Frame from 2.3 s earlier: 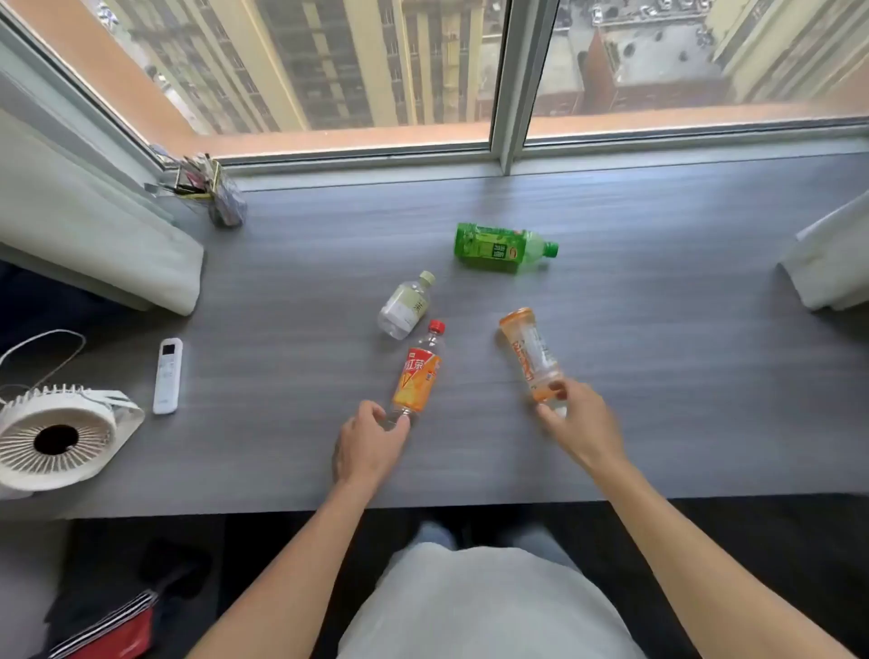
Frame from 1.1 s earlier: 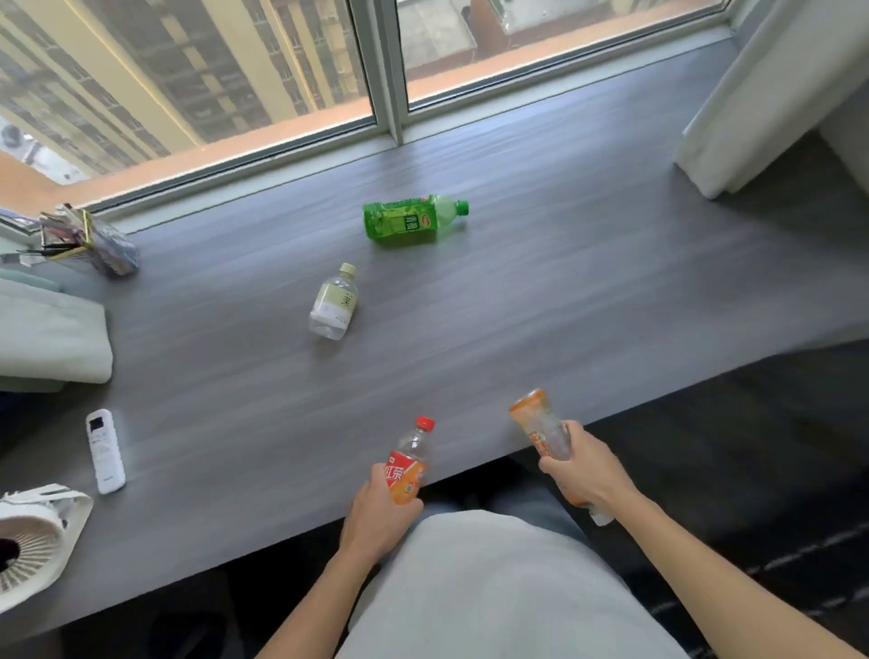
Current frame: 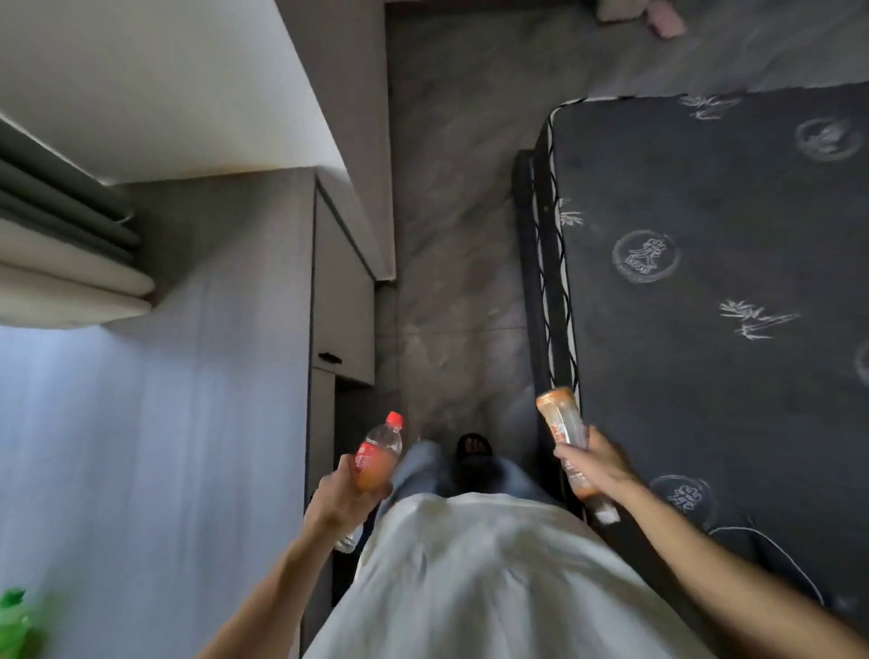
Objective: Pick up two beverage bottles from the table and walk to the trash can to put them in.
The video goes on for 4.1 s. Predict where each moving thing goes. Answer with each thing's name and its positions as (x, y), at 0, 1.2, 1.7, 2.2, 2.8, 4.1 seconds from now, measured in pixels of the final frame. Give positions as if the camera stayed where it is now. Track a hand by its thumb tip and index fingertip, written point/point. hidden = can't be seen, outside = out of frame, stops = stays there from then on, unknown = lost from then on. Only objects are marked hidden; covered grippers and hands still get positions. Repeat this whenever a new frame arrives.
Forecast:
red-capped iced tea bottle: (372, 469) (414, 138) (394, 73) outside outside outside
orange-labelled bottle with white cap: (574, 448) (587, 182) (553, 45) (585, 37) outside outside
left hand: (391, 486)/(360, 474) (427, 156)/(411, 154) (416, 83)/(385, 102) outside outside outside
right hand: (555, 453)/(570, 446) (574, 177)/(586, 187) (539, 38)/(552, 44) (570, 29)/(580, 32) outside outside

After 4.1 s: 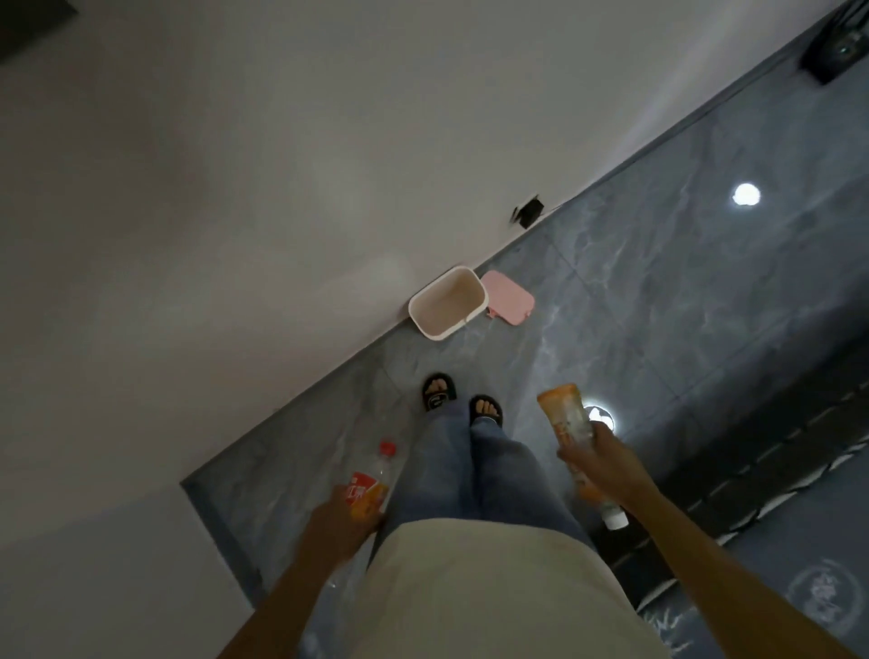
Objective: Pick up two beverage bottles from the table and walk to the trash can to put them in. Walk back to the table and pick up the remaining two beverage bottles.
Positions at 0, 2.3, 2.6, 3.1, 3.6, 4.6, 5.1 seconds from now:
red-capped iced tea bottle: (363, 499) (430, 317) (448, 302) (452, 304) (442, 307) stops
orange-labelled bottle with white cap: (580, 448) (465, 297) (456, 315) stops
left hand: (389, 514)/(349, 492) (443, 323)/(427, 313) (456, 310)/(444, 287) (450, 314)/(444, 295) (447, 324)/(448, 319) (377, 424)/(383, 439) (470, 589)/(471, 585)
right hand: (555, 448)/(576, 432) (449, 299)/(446, 301) (461, 329)/(458, 312) (464, 330)/(460, 321) (473, 339)/(470, 332) (581, 402)/(580, 409) (463, 377)/(480, 382)

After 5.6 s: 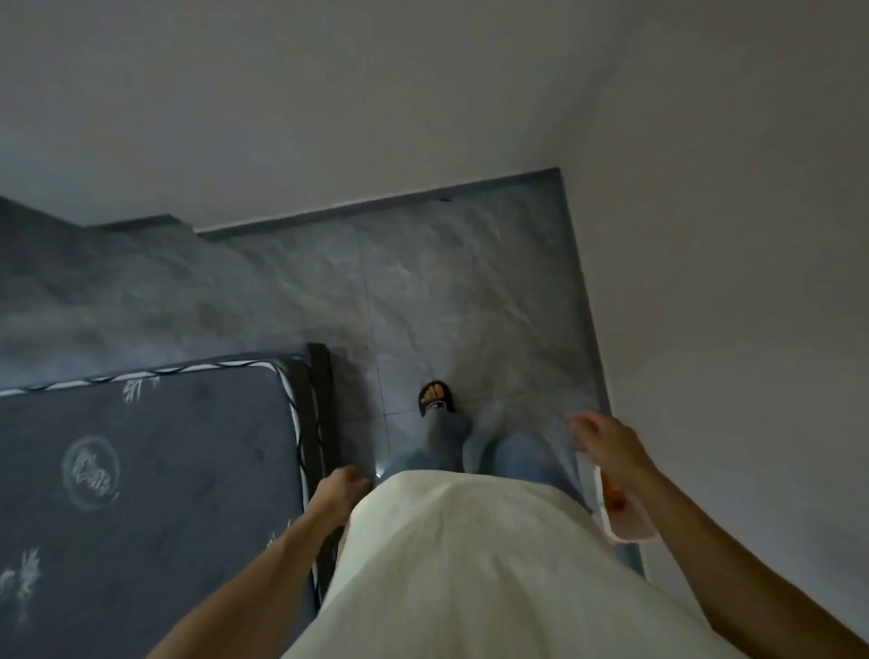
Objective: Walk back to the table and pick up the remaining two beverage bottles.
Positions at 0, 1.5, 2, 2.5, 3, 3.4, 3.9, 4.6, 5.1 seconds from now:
left hand: (369, 480)/(369, 487) (169, 332)/(184, 333) (26, 256)/(45, 259) (12, 327)/(37, 330) outside outside outside outside outside
right hand: (576, 425)/(571, 430) (235, 164)/(243, 173) (147, 114)/(156, 125) outside outside outside outside outside outside

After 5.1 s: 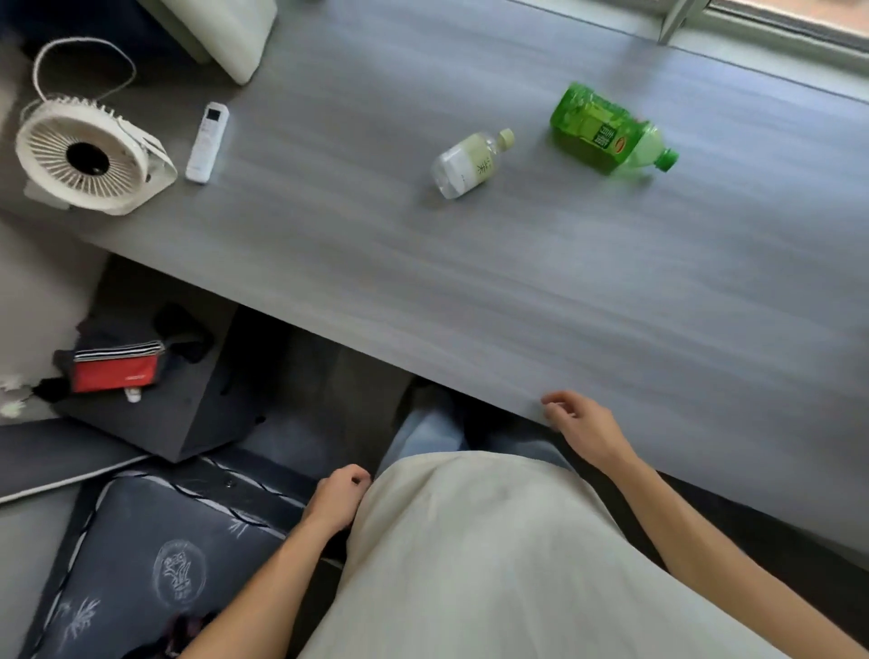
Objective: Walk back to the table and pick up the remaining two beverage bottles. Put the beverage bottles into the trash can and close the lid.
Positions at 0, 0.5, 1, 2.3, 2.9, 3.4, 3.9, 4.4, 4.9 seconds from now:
small clear bottle with pale green label: (470, 163) (470, 163) (476, 156) (433, 346) (574, 488) (641, 556) (769, 582) outside outside
green tea bottle: (610, 130) (610, 130) (605, 137) (573, 437) (459, 646) outside outside outside outside
left hand: (367, 479)/(375, 484) (412, 269)/(413, 262) (497, 176)/(460, 124) (442, 372)/(438, 337) (559, 518)/(580, 480) (627, 593)/(642, 545) (761, 619)/(762, 567) outside outside
right hand: (553, 408)/(543, 407) (573, 318)/(573, 303) (582, 144)/(618, 95) (560, 417)/(590, 423) (462, 626)/(461, 649) outside outside outside outside

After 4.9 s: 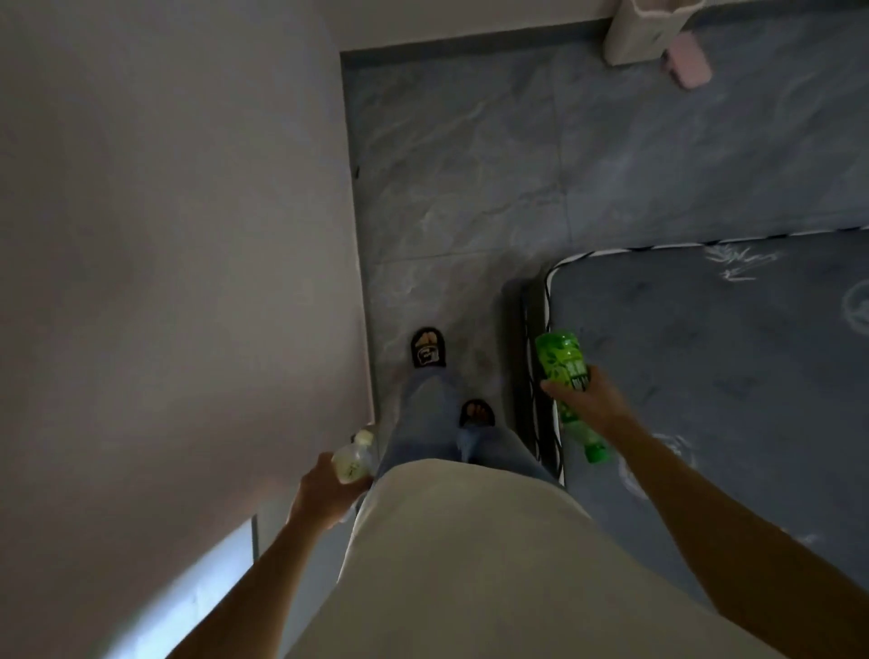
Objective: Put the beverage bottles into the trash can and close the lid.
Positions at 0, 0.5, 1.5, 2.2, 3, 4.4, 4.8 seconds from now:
small clear bottle with pale green label: (352, 463) (361, 267) (468, 21) outside outside outside outside
green tea bottle: (570, 389) (568, 297) (703, 22) (807, 31) outside outside outside
left hand: (377, 476)/(339, 463) (381, 281)/(353, 269) (489, 28)/(465, 37) outside outside outside outside
right hand: (542, 386)/(566, 381) (544, 299)/(569, 307) (675, 30)/(691, 69) (769, 45)/(779, 84) outside (661, 17)/(656, 1) (676, 18)/(674, 13)

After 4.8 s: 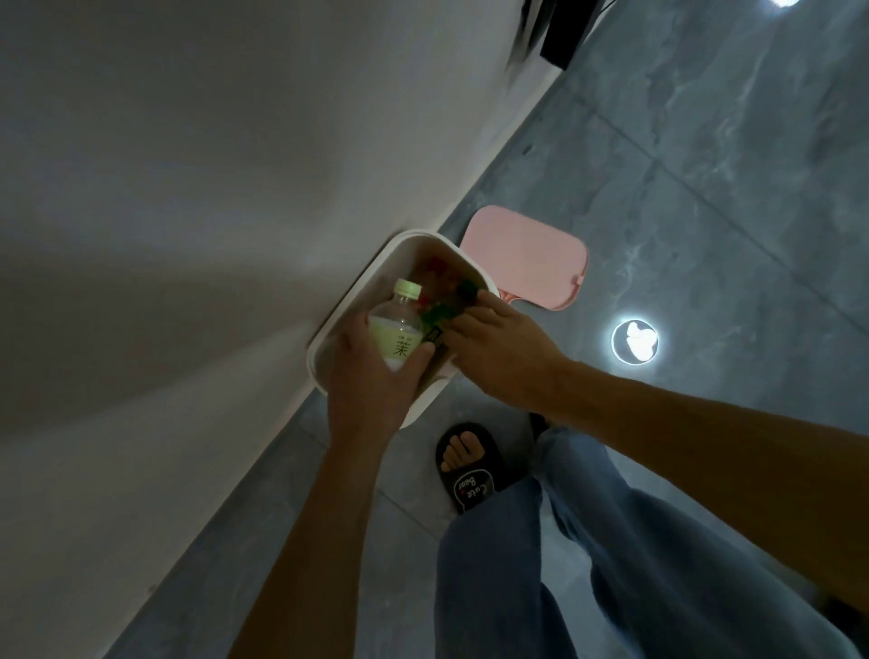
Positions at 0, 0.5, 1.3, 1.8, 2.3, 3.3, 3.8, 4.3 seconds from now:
small clear bottle with pale green label: (394, 336) (418, 306) (406, 297) (406, 297) (406, 297) (406, 297) hidden hidden
pink trash can lid: (524, 257) (524, 257) (524, 257) (526, 263) (599, 312) (402, 374) (399, 341) (400, 327)
left hand: (430, 343)/(371, 312) (435, 330)/(395, 283) (555, 331)/(555, 302) (507, 336)/(519, 301) (601, 401)/(599, 370) (464, 433)/(447, 404) (457, 374)/(458, 361) (453, 378)/(455, 369)
right hand: (462, 364)/(445, 340) (472, 360)/(457, 353) (591, 331)/(574, 309) (562, 322)/(558, 318) (672, 358)/(669, 351) (441, 396)/(406, 347) (467, 362)/(430, 325) (469, 351)/(431, 314)

